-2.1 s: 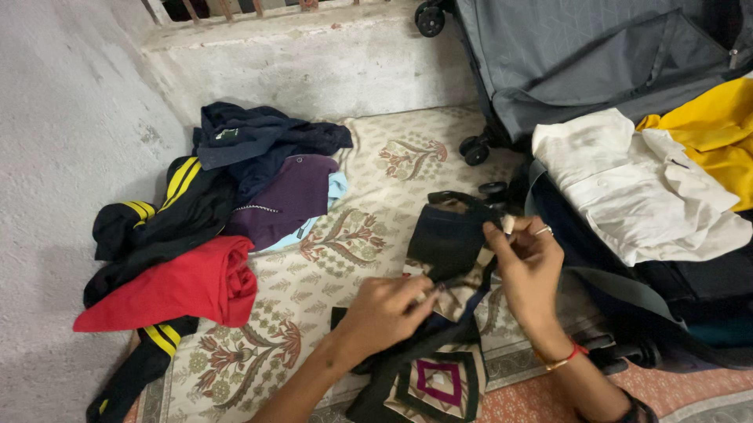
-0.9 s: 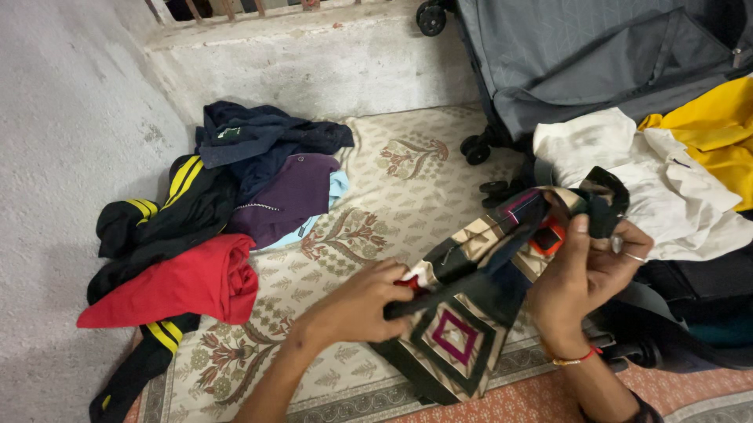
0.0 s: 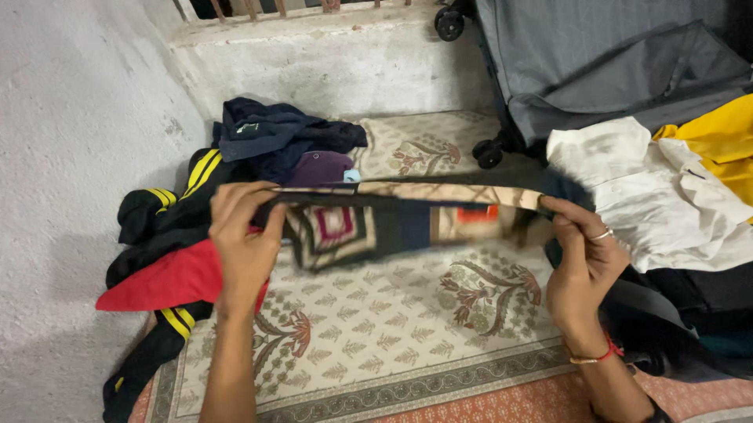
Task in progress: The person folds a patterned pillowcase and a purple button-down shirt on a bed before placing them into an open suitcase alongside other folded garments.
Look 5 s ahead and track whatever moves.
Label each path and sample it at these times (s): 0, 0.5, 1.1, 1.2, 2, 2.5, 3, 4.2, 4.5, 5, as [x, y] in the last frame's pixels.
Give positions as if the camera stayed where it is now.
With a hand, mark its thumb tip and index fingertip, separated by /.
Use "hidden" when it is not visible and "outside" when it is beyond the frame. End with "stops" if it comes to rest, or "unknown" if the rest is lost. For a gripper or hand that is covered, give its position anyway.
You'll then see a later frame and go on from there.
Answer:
patterned pillowcase: [412, 221] [407, 238] [410, 285] [411, 284] [403, 285] [406, 292] [446, 284] [443, 286] [453, 272] [458, 270]
left hand: [278, 206]/[272, 198] [300, 259]/[306, 242] [345, 244]/[351, 240] [361, 255]/[365, 247] [402, 257]/[394, 258] [398, 250]/[358, 210] [403, 263]/[406, 239] [380, 230]/[367, 223] [418, 253]/[383, 222] [407, 246]/[384, 212]
right hand: [564, 217]/[549, 206] [487, 261]/[509, 285] [523, 240]/[543, 248] [526, 230]/[538, 229] [412, 326]/[403, 309] [444, 282]/[461, 267] [486, 246]/[495, 217] [437, 275]/[437, 235] [420, 297]/[421, 280] [402, 322]/[425, 262]

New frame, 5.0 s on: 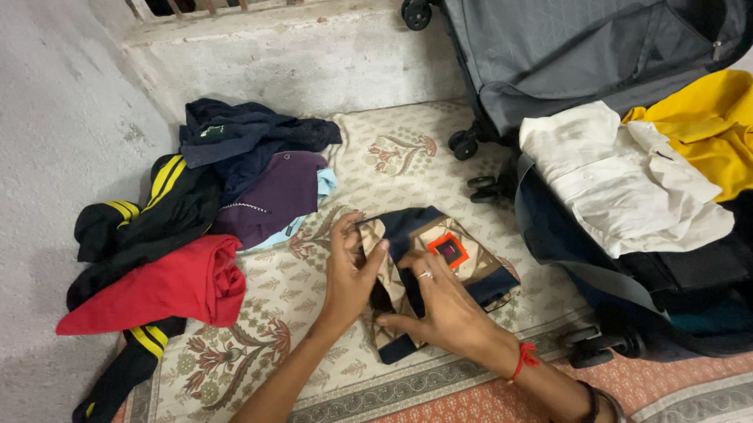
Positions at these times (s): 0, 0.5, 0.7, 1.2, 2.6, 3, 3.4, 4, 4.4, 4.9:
patterned pillowcase: [438, 268] [414, 280] [409, 282] [413, 282] [557, 247] [743, 229] outside [725, 246] [686, 246] [685, 247]
left hand: [385, 246]/[360, 212] [356, 250]/[344, 233] [366, 242]/[348, 220] [390, 257]/[366, 219] [446, 293]/[425, 230] [660, 353]/[679, 253] outside/[727, 291] [703, 272]/[678, 198] [705, 276]/[681, 203] [487, 256]/[473, 209]
right hand: [383, 324]/[403, 261] [402, 292]/[404, 278] [420, 274]/[427, 229] [437, 267]/[450, 242] [561, 242]/[538, 197] outside outside [715, 231]/[694, 194] [705, 257]/[671, 218] [513, 193]/[530, 144]

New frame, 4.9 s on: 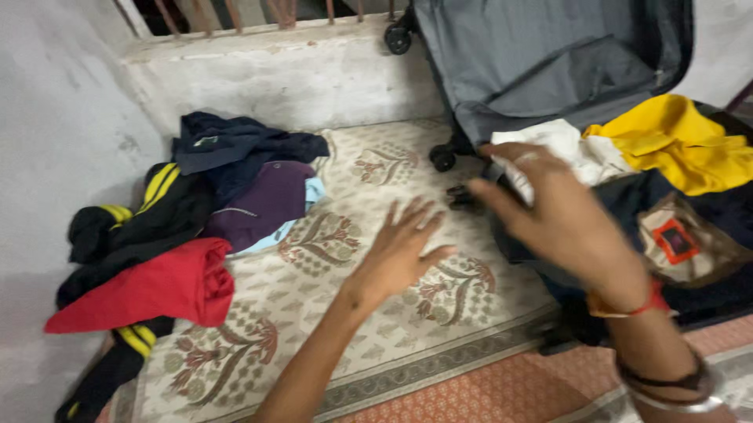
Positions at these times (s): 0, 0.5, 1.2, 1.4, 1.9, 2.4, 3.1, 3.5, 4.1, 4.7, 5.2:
purple button-down shirt: [265, 202] [265, 202] [273, 196] [284, 229] [340, 243] [411, 212] [478, 206] [388, 294] [383, 311] [379, 309] [378, 295]
light blue garment: [313, 193] [313, 193] [306, 222] [230, 265] [258, 273] [259, 277] [212, 216] [253, 239] [253, 239] [236, 208] [169, 193]
plain dark navy garment: [244, 168] [244, 168] [244, 168] [244, 168] [244, 168] [244, 168] [244, 168] [244, 168] [244, 168] [310, 174] [274, 177]
left hand: [457, 253]/[445, 212] [282, 233]/[274, 195] [266, 213]/[267, 191] [321, 234]/[327, 223] [401, 326]/[410, 323] [340, 269]/[359, 253] [273, 202]/[274, 175] [344, 258]/[341, 234] [346, 259]/[320, 231] [328, 236]/[331, 202] [240, 192]/[248, 184]
right hand: [472, 189]/[485, 148] [336, 240]/[335, 231] [349, 262]/[363, 211] [354, 267]/[378, 195] [386, 242]/[376, 220] [452, 225]/[451, 207] [481, 217]/[496, 190] [424, 323]/[397, 277] [377, 267]/[410, 216] [374, 280]/[398, 241] [376, 277]/[399, 241]

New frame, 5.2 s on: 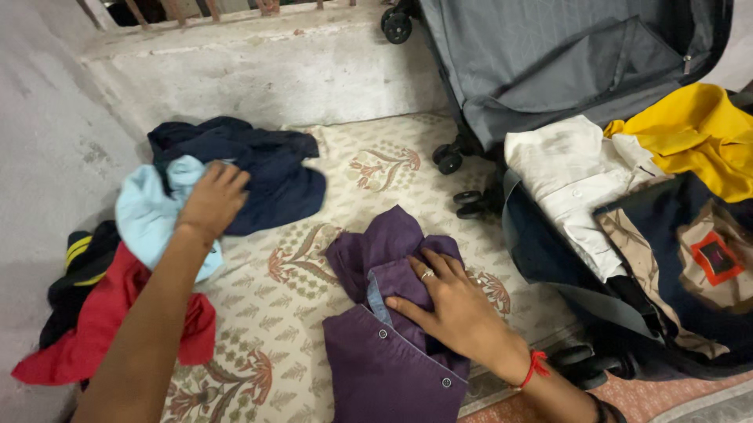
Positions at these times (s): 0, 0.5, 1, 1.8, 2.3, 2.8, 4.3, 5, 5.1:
purple button-down shirt: [392, 317] [397, 315] [407, 329] [397, 286] [417, 315] [419, 308] [382, 254] [384, 292] [387, 290]
light blue garment: [153, 214] [173, 217] stops
plain dark navy garment: [271, 188] [244, 171] [236, 187] stops
slate-navy garment with logo: [194, 141] [168, 151] stops
left hand: [235, 203]/[243, 193] [257, 208]/[253, 182] [372, 308]/[355, 238] [258, 208]/[237, 161] [460, 339]/[441, 234] [362, 264]/[344, 246] [236, 229]/[216, 205] [290, 249]/[213, 217] [285, 260]/[227, 220]
right hand: [391, 306]/[414, 260] [413, 287]/[411, 270] [436, 269]/[437, 262] [476, 250]/[491, 233] [422, 306]/[447, 233] [461, 260]/[462, 244] [472, 264]/[488, 237] [405, 341]/[420, 270] [417, 338]/[414, 276]

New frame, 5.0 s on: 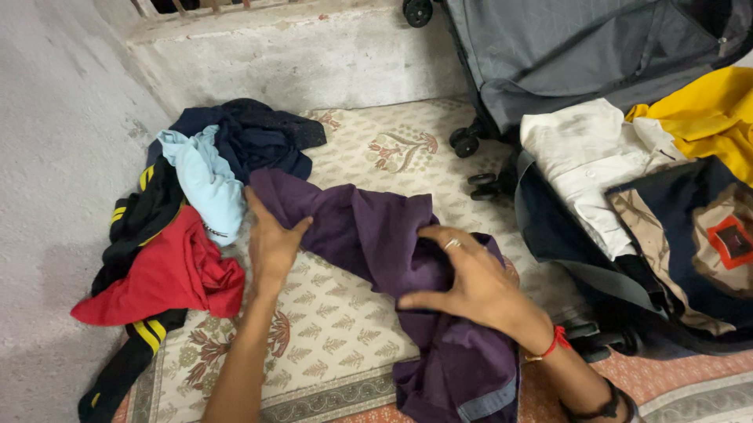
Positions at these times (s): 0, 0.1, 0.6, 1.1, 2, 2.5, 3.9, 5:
purple button-down shirt: [394, 258] [397, 258] [414, 231] [384, 272] [408, 261] [402, 273] [405, 244] [405, 243]
left hand: [309, 219]/[242, 185] [305, 229]/[254, 189] [295, 205]/[264, 180] [288, 212]/[258, 183] [334, 220]/[336, 204] [374, 253]/[380, 204] [315, 216]/[317, 192] [282, 216]/[276, 197]
right hand: [410, 298]/[427, 236] [422, 299]/[422, 243] [477, 252]/[460, 214] [428, 381]/[450, 353] [492, 217]/[493, 209] [442, 323]/[427, 299] [447, 252]/[464, 211] [466, 269]/[469, 261]

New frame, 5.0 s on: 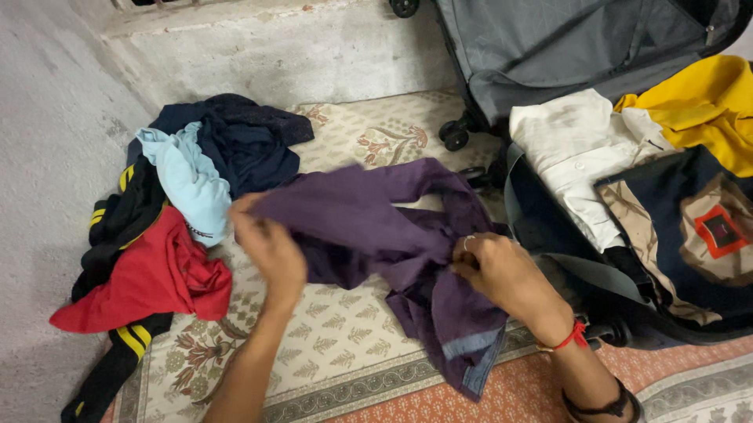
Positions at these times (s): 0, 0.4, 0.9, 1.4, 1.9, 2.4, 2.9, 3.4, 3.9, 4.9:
purple button-down shirt: [394, 241] [360, 246] [363, 248] [374, 253] [371, 243] [375, 223] [372, 228] [387, 253] [402, 278] [396, 280]
left hand: [267, 216]/[261, 197] [175, 216]/[150, 208] [197, 190]/[215, 196] [306, 215]/[259, 190] [259, 179]/[252, 176] [308, 192]/[291, 172] [441, 332]/[427, 297] [462, 395]/[445, 386] [431, 422]/[444, 393] outside/[411, 420]
right hand: [456, 266]/[459, 257] [463, 240]/[478, 231] [451, 264]/[446, 250] [432, 266]/[469, 278] [451, 253]/[475, 225] [458, 246]/[475, 229] [437, 269]/[449, 265] [499, 215]/[508, 254] [513, 215]/[524, 272] [485, 230]/[499, 221]

